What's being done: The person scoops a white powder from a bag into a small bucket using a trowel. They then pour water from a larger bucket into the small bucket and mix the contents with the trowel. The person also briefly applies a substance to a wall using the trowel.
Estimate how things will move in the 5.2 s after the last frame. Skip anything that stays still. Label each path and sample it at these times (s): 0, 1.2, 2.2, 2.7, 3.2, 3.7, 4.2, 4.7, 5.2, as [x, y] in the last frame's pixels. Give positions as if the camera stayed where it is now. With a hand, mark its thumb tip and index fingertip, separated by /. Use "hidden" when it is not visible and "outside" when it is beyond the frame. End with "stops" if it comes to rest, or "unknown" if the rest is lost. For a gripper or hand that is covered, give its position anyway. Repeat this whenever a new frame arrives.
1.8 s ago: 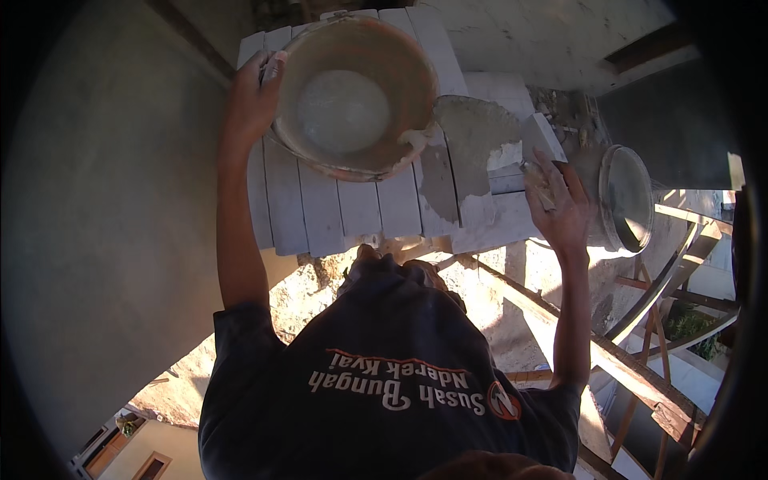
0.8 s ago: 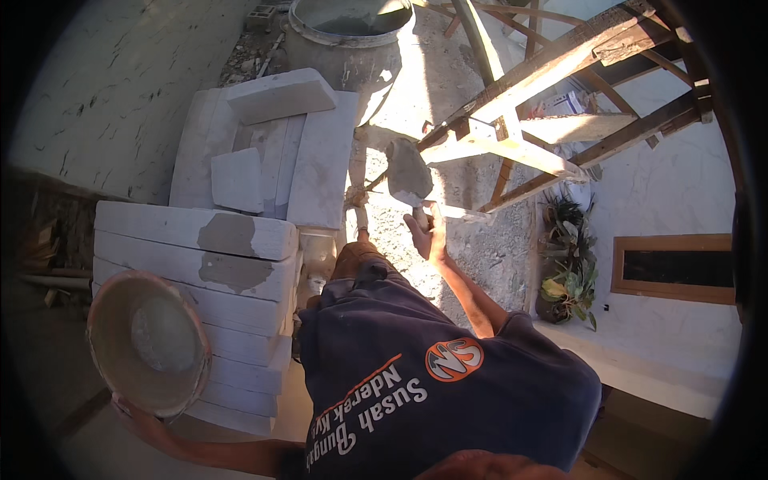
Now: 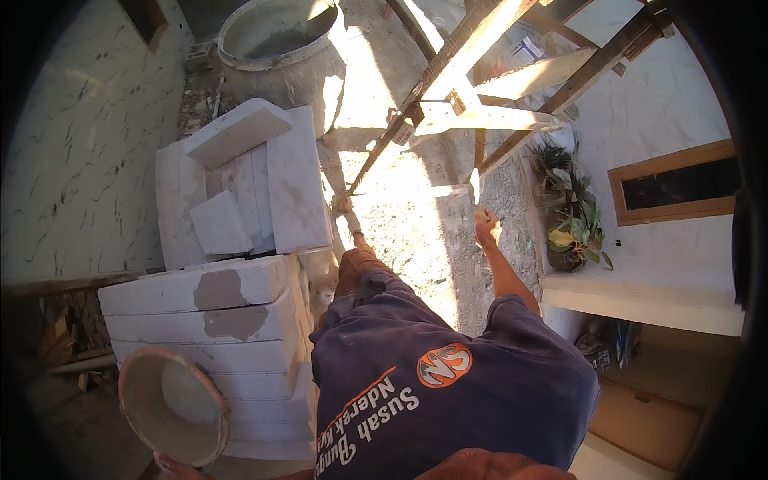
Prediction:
small orange bucket: hidden [169, 397] [184, 410] [179, 410] [179, 413] [182, 413] [183, 405] [176, 404] [176, 403]
pointed metal trowel: [476, 192] [369, 199] [215, 385] [165, 411] [185, 396] [158, 417] [173, 460] [148, 449] [177, 417]
right hand: [475, 209]/[483, 206] [375, 227]/[385, 230] [203, 350]/[198, 352] [158, 366]/[144, 377] [196, 387]/[188, 367] [154, 408]/[143, 383] [165, 450]/[156, 441] [114, 416]/[106, 404] [144, 400]/[132, 377]

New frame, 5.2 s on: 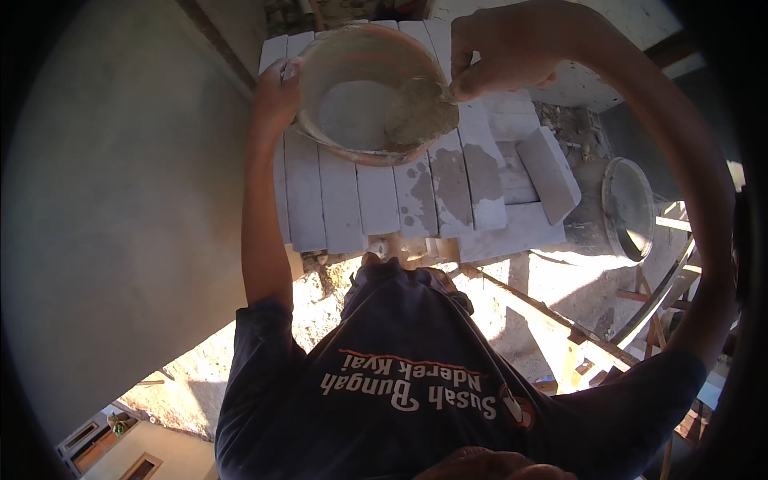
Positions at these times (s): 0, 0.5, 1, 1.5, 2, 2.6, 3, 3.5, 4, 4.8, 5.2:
small orange bucket: [370, 94] [348, 98] [302, 241] [293, 391] [303, 370] [292, 407] [278, 465] [272, 422] [291, 379] [239, 357] [236, 316]
pointed metal trowel: [426, 110] [455, 123] [311, 176] [287, 387] [421, 312] [449, 293] [403, 292] [405, 300] [429, 309] [454, 319] [445, 318]
left hand: [299, 59]/[297, 66] [276, 88]/[284, 100] [242, 268]/[241, 262] [275, 426]/[271, 418] [289, 385]/[295, 386] [284, 410]/[283, 413] [273, 454]/[273, 456] [269, 439]/[275, 439] [280, 392]/[288, 393] [242, 349]/[240, 351] [248, 317]/[243, 314]
right hand: [478, 88]/[498, 85] [511, 188]/[502, 160] [373, 199]/[344, 168] [330, 379]/[307, 367] [431, 318]/[427, 306] [466, 308]/[468, 302] [420, 305]/[421, 297] [421, 314]/[424, 305] [438, 322]/[453, 325] [450, 328]/[465, 325] [435, 326]/[449, 325]

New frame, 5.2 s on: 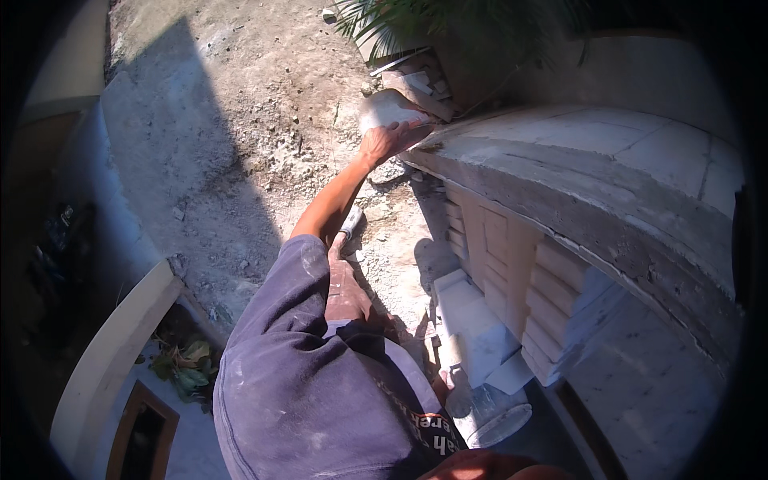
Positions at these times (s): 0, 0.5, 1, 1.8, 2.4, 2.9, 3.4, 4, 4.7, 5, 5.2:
small orange bucket: [392, 115] [351, 113] [370, 137] [354, 150] [264, 223] [423, 242] [502, 383] [518, 419] [503, 427] [487, 401] [482, 385]
pointed metal trowel: [450, 354] [436, 350] [439, 340] [439, 330] [456, 306] [433, 326] [418, 365] [384, 382] outside hidden hidden
left hand: [397, 136]/[399, 128] [384, 130]/[386, 117] [360, 121]/[351, 114] [365, 152]/[351, 139] [280, 220]/[261, 216] [378, 263]/[376, 245] [475, 393]/[482, 374] [511, 411]/[517, 404] [508, 424]/[513, 422] [492, 405]/[494, 403] [485, 393]/[487, 389]
right hand: [441, 349]/[439, 355] [436, 351]/[433, 358] [433, 350]/[429, 357] [434, 342]/[429, 350] [445, 327]/[443, 325] [417, 335]/[419, 335] [408, 373]/[401, 368] [374, 379]/[371, 380] outside outside [432, 477]/outside

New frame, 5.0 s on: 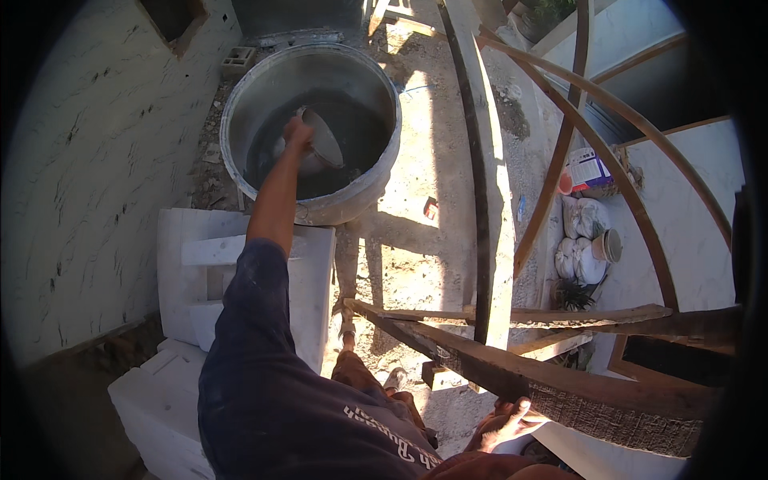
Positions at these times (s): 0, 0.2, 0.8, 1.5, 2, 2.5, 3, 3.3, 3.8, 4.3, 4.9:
small orange bucket: [314, 142] [312, 160] [320, 127] [307, 89] [259, 311] [297, 340] [298, 338] [308, 337] [311, 335] [314, 326] [297, 335]
pointed metal trowel: hidden hidden hidden [542, 406] [588, 373] [541, 397] [318, 344] [303, 335] [310, 324] [311, 327] [295, 311]
left hand: [310, 131]/[304, 121] [313, 140]/[306, 136] [313, 125]/[308, 124] [256, 157]/[255, 141] [250, 370]/[239, 351] [291, 373]/[284, 365] [267, 350]/[256, 338] [275, 339]/[271, 325] [278, 334]/[276, 320] [282, 326]/[279, 313] [272, 328]/[266, 314]
right hand: [523, 394]/[550, 396] [516, 397]/[540, 407] [508, 392]/[528, 404] [528, 372]/[549, 376] [536, 371]/[549, 353] [491, 431]/[484, 397] [340, 360]/[345, 346] [320, 346]/[326, 336] [328, 340]/[329, 329] [338, 332]/[335, 322] [327, 319]/[327, 311]

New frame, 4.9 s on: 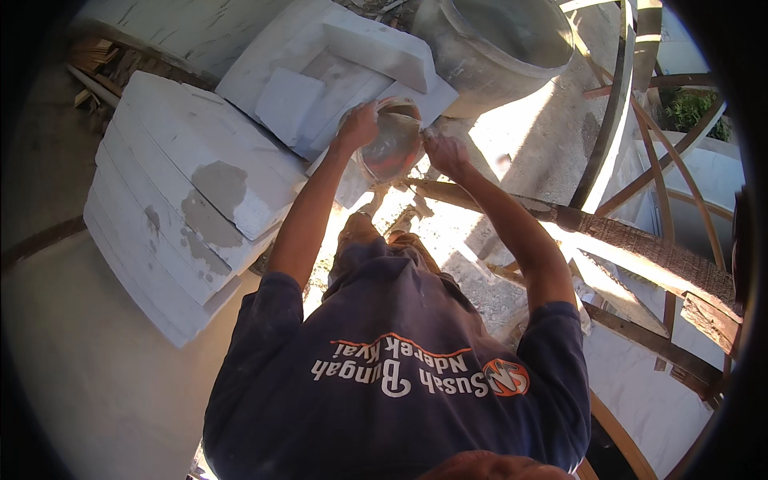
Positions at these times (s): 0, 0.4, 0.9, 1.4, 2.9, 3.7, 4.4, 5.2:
pointed metal trowel: [406, 119] [394, 139] [387, 115] [378, 130] [396, 160] [403, 126] [405, 127] [410, 147]
left hand: [375, 117]/[377, 104] [377, 116]/[381, 104] [364, 114]/[367, 102] [359, 115]/[360, 107] [365, 108]/[365, 98] [362, 107]/[365, 97] [369, 106]/[369, 99] [366, 110]/[362, 95]
right hand: [431, 143]/[432, 140] [405, 154]/[411, 151] [395, 140]/[400, 138] [385, 155]/[398, 148] [416, 152]/[426, 149] [422, 125]/[421, 122] [420, 133]/[427, 128] [426, 155]/[431, 147]

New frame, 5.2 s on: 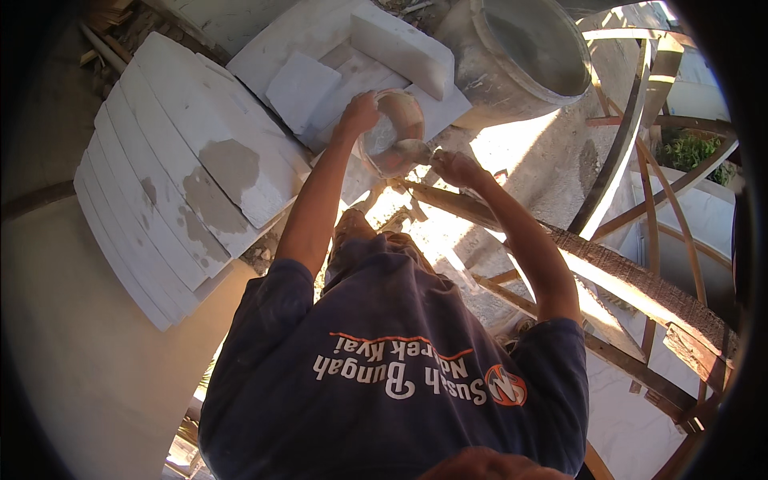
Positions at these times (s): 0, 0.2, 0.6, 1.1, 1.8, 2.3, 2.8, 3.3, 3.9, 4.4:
small orange bucket: [392, 132] [385, 137] [371, 137] [363, 158] [361, 161] [378, 140] [366, 142] stops
pointed metal trowel: [415, 152] [422, 127] [386, 123] [450, 175] [429, 180] [403, 124] [369, 138] [379, 137] [357, 145] [372, 130]
left hand: [376, 110]/[374, 95] [359, 118]/[356, 103] [340, 136]/[332, 124] [386, 116]/[366, 91] [374, 120]/[357, 117] [368, 106]/[352, 108] [351, 107]/[344, 111] stops
right hand: [430, 163]/[436, 156] [434, 155]/[431, 161] [397, 144]/[388, 152] [449, 200]/[441, 199] [440, 215]/[446, 202] [401, 153]/[404, 145] [380, 165]/[376, 153] [374, 161]/[379, 153] [379, 162]/[371, 154] [383, 161]/[379, 154]

